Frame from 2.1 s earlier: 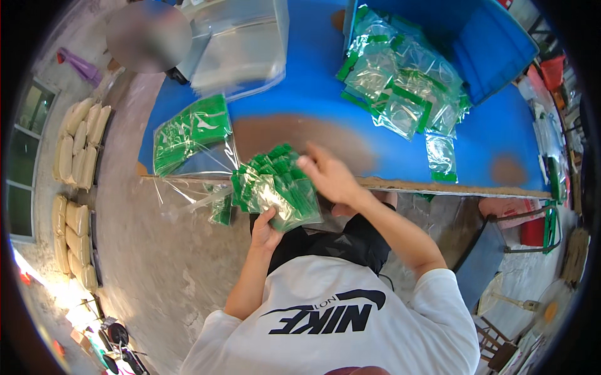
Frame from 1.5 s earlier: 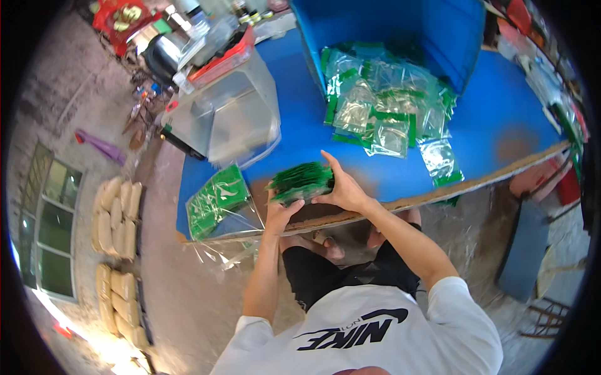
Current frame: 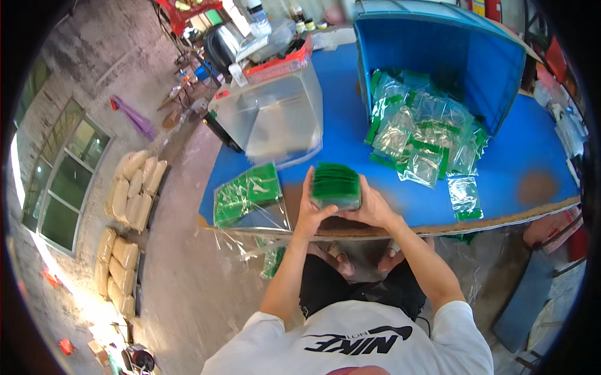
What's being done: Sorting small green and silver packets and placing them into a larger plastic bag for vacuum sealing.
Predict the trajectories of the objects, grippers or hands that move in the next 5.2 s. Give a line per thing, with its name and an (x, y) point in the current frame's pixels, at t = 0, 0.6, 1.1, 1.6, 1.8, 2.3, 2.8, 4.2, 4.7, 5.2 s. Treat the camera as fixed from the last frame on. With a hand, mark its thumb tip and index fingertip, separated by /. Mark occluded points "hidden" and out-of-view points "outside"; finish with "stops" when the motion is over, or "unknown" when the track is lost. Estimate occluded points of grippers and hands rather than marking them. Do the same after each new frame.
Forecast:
stack of green and silver packets: (335, 186) (348, 201) (336, 205) (353, 189) (357, 193) (351, 232) (334, 242) (311, 220) (316, 213) (339, 207)
large clear plastic bag of packets: (252, 206) (252, 206) (252, 206) (252, 206) (252, 206) (252, 206) (252, 206) (283, 202) (323, 198) (343, 203)
left hand: (339, 209)/(316, 171) (352, 221)/(333, 187) (343, 223)/(337, 201) (334, 216)/(332, 202) (351, 220)/(346, 204) (347, 247)/(327, 197) (297, 231)/(301, 218) (300, 188)/(298, 185) (327, 179)/(325, 176) (324, 181)/(319, 169)
right hand: (342, 217)/(351, 174) (349, 225)/(351, 185) (344, 231)/(357, 194) (350, 208)/(359, 188) (353, 212)/(362, 194) (357, 247)/(352, 195) (331, 253)/(333, 222) (304, 198)/(298, 200) (304, 182)/(297, 183) (360, 185)/(344, 185)

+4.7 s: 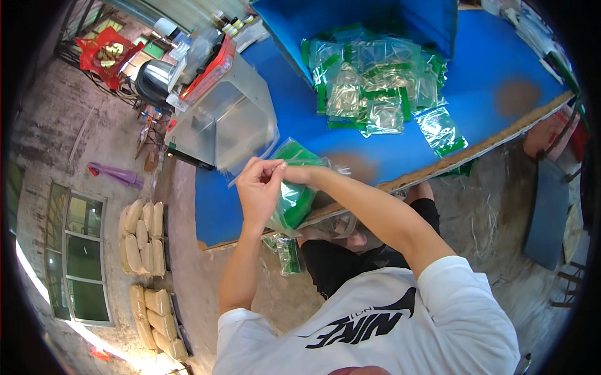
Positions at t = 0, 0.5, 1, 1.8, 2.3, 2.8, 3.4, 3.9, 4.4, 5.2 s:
stack of green and silver packets: (294, 199) (312, 187) (295, 189) (312, 194) hidden hidden hidden hidden hidden hidden
large clear plastic bag of packets: (293, 183) (313, 181) (309, 182) (324, 179) (328, 179) (328, 178) (327, 180) (332, 188) (313, 192) (260, 196)
left hand: (284, 165)/(281, 162) (286, 167)/(279, 156) (283, 187)/(277, 172) (296, 189)/(275, 174) (288, 157)/(287, 151) (290, 175)/(284, 160) (301, 210)/(287, 185) (293, 179)/(273, 157) (310, 199)/(310, 165) (344, 222)/(353, 216)
right hand: (269, 174)/(267, 177) (322, 158)/(310, 162) (297, 160)/(285, 167) (317, 171)/(319, 185) (334, 147)/(343, 156) (334, 152)/(338, 154) (340, 205)/(345, 205) (346, 203)/(349, 214) (407, 168)/(412, 164) (369, 196)/(357, 193)

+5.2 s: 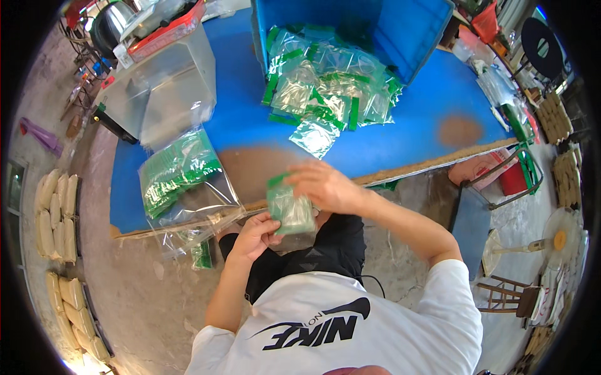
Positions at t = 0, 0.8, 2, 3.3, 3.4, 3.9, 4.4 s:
stack of green and silver packets: (291, 208) (291, 234) (267, 211) (262, 214) (258, 216) (259, 209) (275, 205)
left hand: (273, 221)/(282, 216) (277, 235)/(272, 226) (275, 223)/(277, 214) (268, 231)/(265, 216) (264, 231)/(260, 216) (263, 223)/(265, 214) (279, 222)/(283, 214)
right hand: (306, 197)/(295, 193) (312, 207)/(301, 191) (298, 196)/(295, 185) (311, 124)/(324, 105) (305, 148)/(312, 126) (296, 203)/(292, 184) (312, 212)/(307, 195)

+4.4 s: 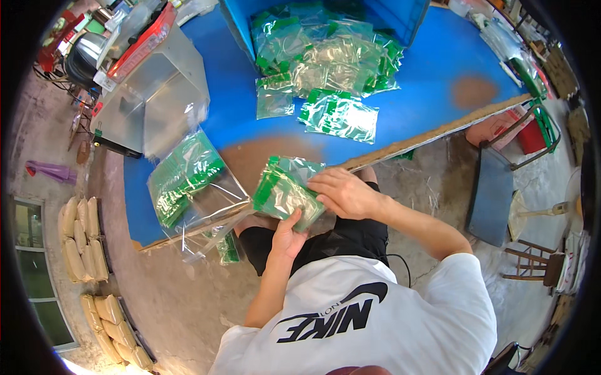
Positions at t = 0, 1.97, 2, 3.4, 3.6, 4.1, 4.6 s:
stack of green and silver packets: (286, 194) (274, 202) (273, 204) (280, 207) stops
left hand: (293, 210)/(297, 200) (273, 225)/(273, 211) (272, 227)/(273, 212) (281, 227)/(284, 212) (284, 224)/(287, 211) (280, 232)/(286, 213) (281, 230)/(286, 212)
right hand: (324, 197)/(316, 179) (296, 126)/(301, 110) (296, 134)/(299, 115) (308, 178)/(302, 168) (324, 180)/(315, 166) (311, 183)/(304, 167) (312, 172)/(312, 154)

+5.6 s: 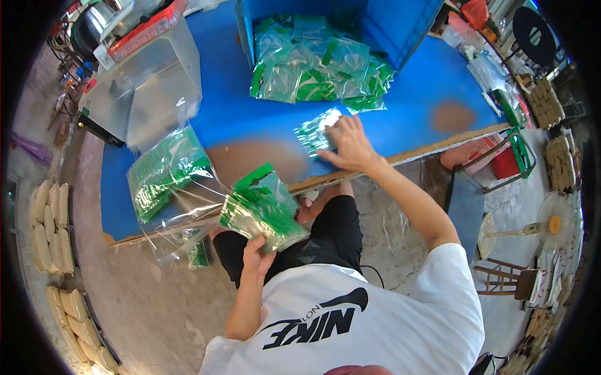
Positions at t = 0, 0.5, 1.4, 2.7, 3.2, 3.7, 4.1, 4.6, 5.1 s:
stack of green and silver packets: (263, 210) (260, 204) (253, 211) (250, 213) (254, 205) (256, 204) (248, 144) (262, 155) (261, 142)
left hand: (258, 237)/(263, 220) (257, 231)/(261, 212) (251, 232)/(254, 218) (245, 243)/(252, 224) (253, 232)/(256, 213) (249, 232)/(264, 211) (268, 188)/(239, 147) (269, 176)/(222, 132) (271, 169)/(231, 127)
right hand: (323, 148)/(330, 127) (281, 109)/(283, 97) (274, 100)/(284, 74) (288, 166)/(286, 154) (322, 138)/(328, 126) (319, 157)/(318, 145) (277, 181)/(281, 114) (273, 177)/(274, 132) (272, 177)/(272, 128)

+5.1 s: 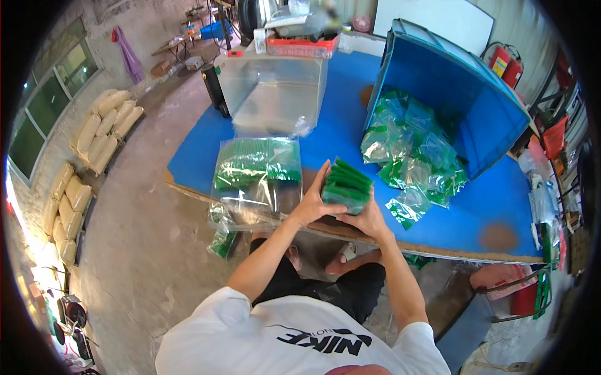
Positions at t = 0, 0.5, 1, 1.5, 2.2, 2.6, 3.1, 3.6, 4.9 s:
large clear plastic bag of packets: (257, 175) (257, 175) (257, 175) (257, 175) (257, 175) (260, 177) (284, 173) (289, 187) (308, 203)
stack of green and silver packets: (347, 187) (347, 187) (357, 197) (352, 222) (355, 210) (359, 200) (312, 187) (299, 178) (312, 180)
left hand: (345, 210)/(329, 163) (342, 175)/(331, 149) (348, 224)/(343, 185) (338, 246)/(348, 216) (272, 221)/(266, 193) (234, 201)/(238, 193) (290, 182)/(291, 177) (272, 158)/(269, 148) (299, 194)/(306, 163)
right hand: (339, 217)/(358, 181) (340, 215)/(358, 187) (347, 223)/(353, 203) (353, 232)/(325, 245) (348, 234)/(384, 201) (356, 217)/(386, 194) (316, 186)/(317, 182) (309, 173)/(309, 172) (296, 230)/(297, 215)

